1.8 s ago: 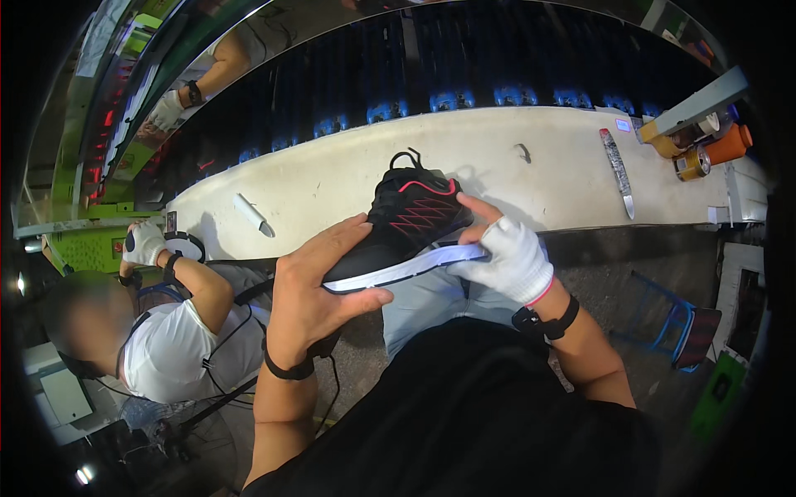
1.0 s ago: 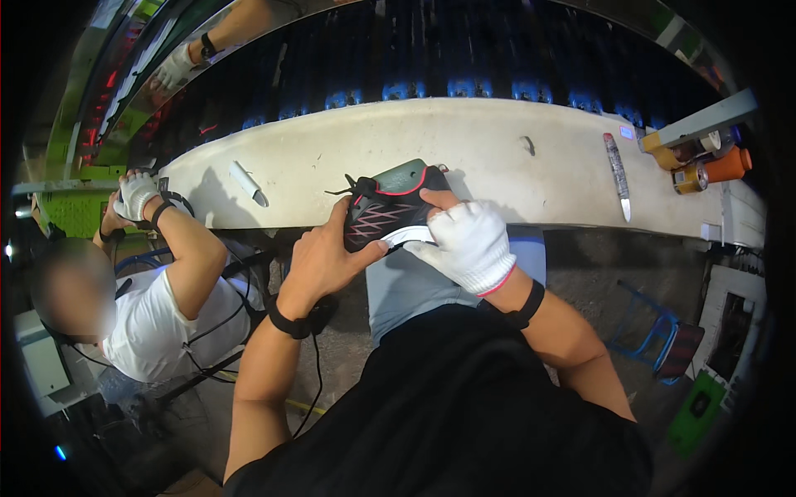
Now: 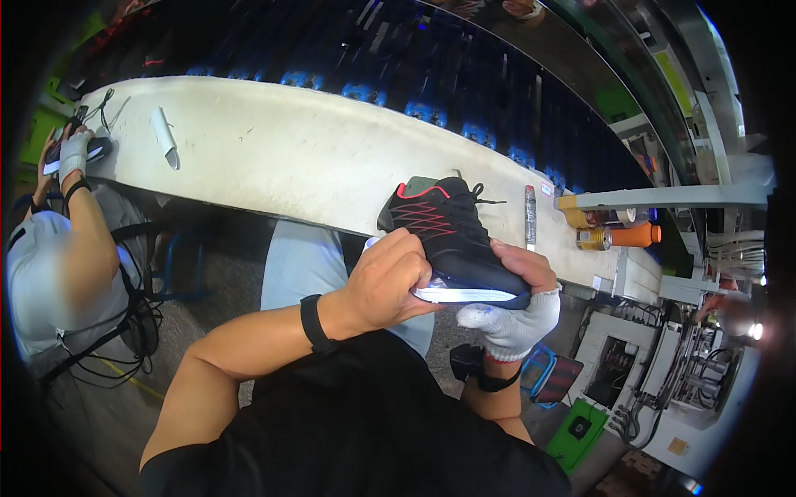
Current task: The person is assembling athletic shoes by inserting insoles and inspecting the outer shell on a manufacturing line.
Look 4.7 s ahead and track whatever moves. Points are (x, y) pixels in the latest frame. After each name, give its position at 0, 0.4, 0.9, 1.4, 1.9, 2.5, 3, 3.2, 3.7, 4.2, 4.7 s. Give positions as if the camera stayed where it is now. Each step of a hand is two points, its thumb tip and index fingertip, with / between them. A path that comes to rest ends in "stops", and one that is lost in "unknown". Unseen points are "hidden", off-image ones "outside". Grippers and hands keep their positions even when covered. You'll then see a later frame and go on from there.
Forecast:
black and red sneaker with white sole: (450, 242) (451, 248) (400, 242) (413, 167) (432, 164) (520, 250) (421, 239) (372, 217) (318, 211) (332, 226) (471, 255)
left hand: (447, 297)/(418, 275) (430, 299)/(411, 255) (332, 261)/(360, 198) (394, 213)/(403, 120) (403, 194)/(408, 116) (480, 239)/(500, 200) (400, 334)/(461, 210) (372, 320)/(387, 185) (308, 264)/(309, 186) (312, 283)/(315, 213) (439, 266)/(434, 178)
right hand: (445, 325)/(504, 255) (441, 313)/(500, 279) (520, 213)/(487, 200) (427, 179)/(451, 92) (487, 170)/(487, 102) (526, 217)/(523, 175) (419, 249)/(450, 229) (370, 253)/(410, 235) (331, 262)/(364, 230) (384, 191)/(378, 179) (491, 321)/(537, 237)

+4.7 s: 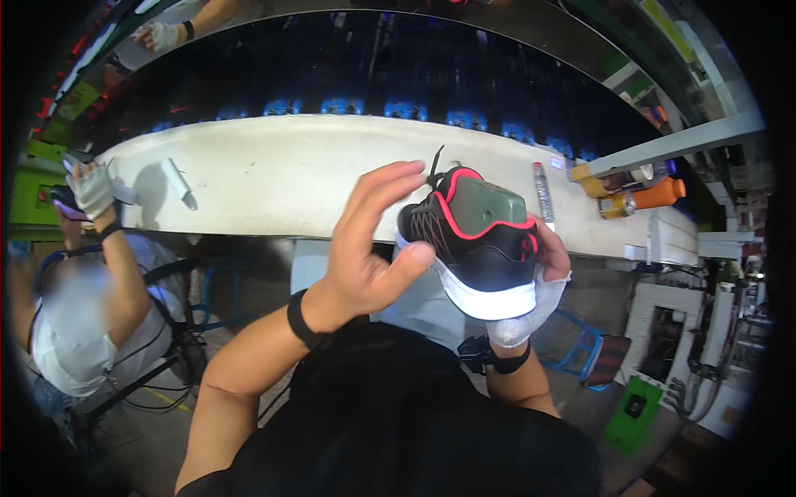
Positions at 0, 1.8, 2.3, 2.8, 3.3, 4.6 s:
left hand: (436, 258)/(418, 176) (336, 180)/(334, 160) (329, 184)/(327, 164) (230, 86)/(233, 60) (164, 13)/(166, 5) (316, 76)/(317, 57)

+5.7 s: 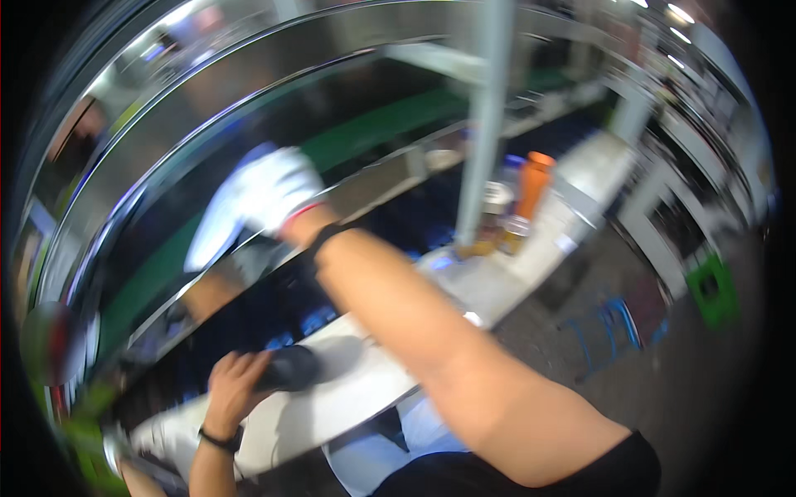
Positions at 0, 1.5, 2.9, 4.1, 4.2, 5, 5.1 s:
black and red sneaker upper on last: (286, 369) (335, 403) (343, 418) (313, 437) (312, 438) (330, 441) (331, 438)
white shoe sole: (224, 217) (274, 211) (400, 435) (346, 456) (345, 457) (378, 453) (383, 449)
left hand: (271, 391)/(268, 355) (353, 418)/(343, 406) (361, 462)/(337, 458) (317, 482)/(281, 449) (312, 484)/(281, 453) (327, 495)/(298, 458) (333, 490)/(304, 454)
right hand: (243, 195)/(253, 192) (309, 240)/(301, 219) (387, 454)/(394, 427) (371, 439)/(370, 421) (364, 439)/(365, 420) (379, 436)/(369, 410) (379, 437)/(366, 408)

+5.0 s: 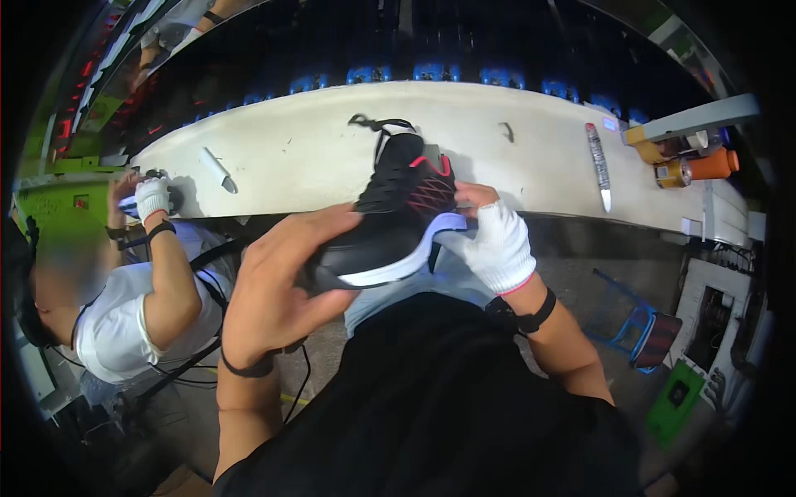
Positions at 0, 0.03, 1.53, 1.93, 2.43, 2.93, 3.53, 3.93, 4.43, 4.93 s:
black and red sneaker upper on last: (396, 214) (404, 211) (492, 231) (461, 216) (416, 145) (433, 123) (554, 197) (501, 192) (387, 198) (347, 193)
white shoe sole: (413, 258) (423, 258) (481, 289) (486, 262) (472, 139) (487, 119) (581, 202) (526, 230) (388, 256) (342, 246)
left hand: (353, 293)/(349, 217) (369, 289)/(365, 214) (435, 259)/(441, 217) (371, 230)/(370, 193) (414, 206)/(396, 107) (400, 163)/(384, 76) (515, 192)/(529, 130) (449, 213)/(492, 160) (384, 290)/(376, 173) (351, 260)/(332, 174)
right hand: (443, 240)/(458, 203) (445, 243)/(464, 197) (494, 338)/(532, 275) (625, 193)/(586, 187) (409, 209)/(424, 56) (459, 103)/(456, 36) (586, 135)/(562, 81) (498, 244)/(528, 160) (421, 240)/(437, 221) (391, 245)/(401, 235)

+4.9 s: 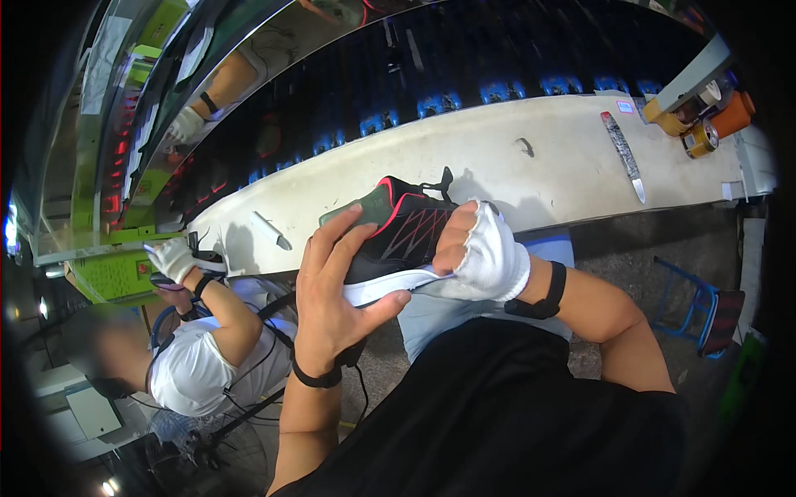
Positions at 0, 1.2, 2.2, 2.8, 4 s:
black and red sneaker upper on last: (392, 236) (551, 213) hidden hidden hidden
white shoe sole: (396, 283) (551, 267) hidden hidden hidden
left hand: (402, 297)/(371, 225) (397, 198)/(373, 173) (404, 208)/(382, 187) (389, 205)/(370, 180) (392, 204)/(375, 183)
right hand: (438, 277)/(443, 268) (586, 246)/(620, 194) unknown

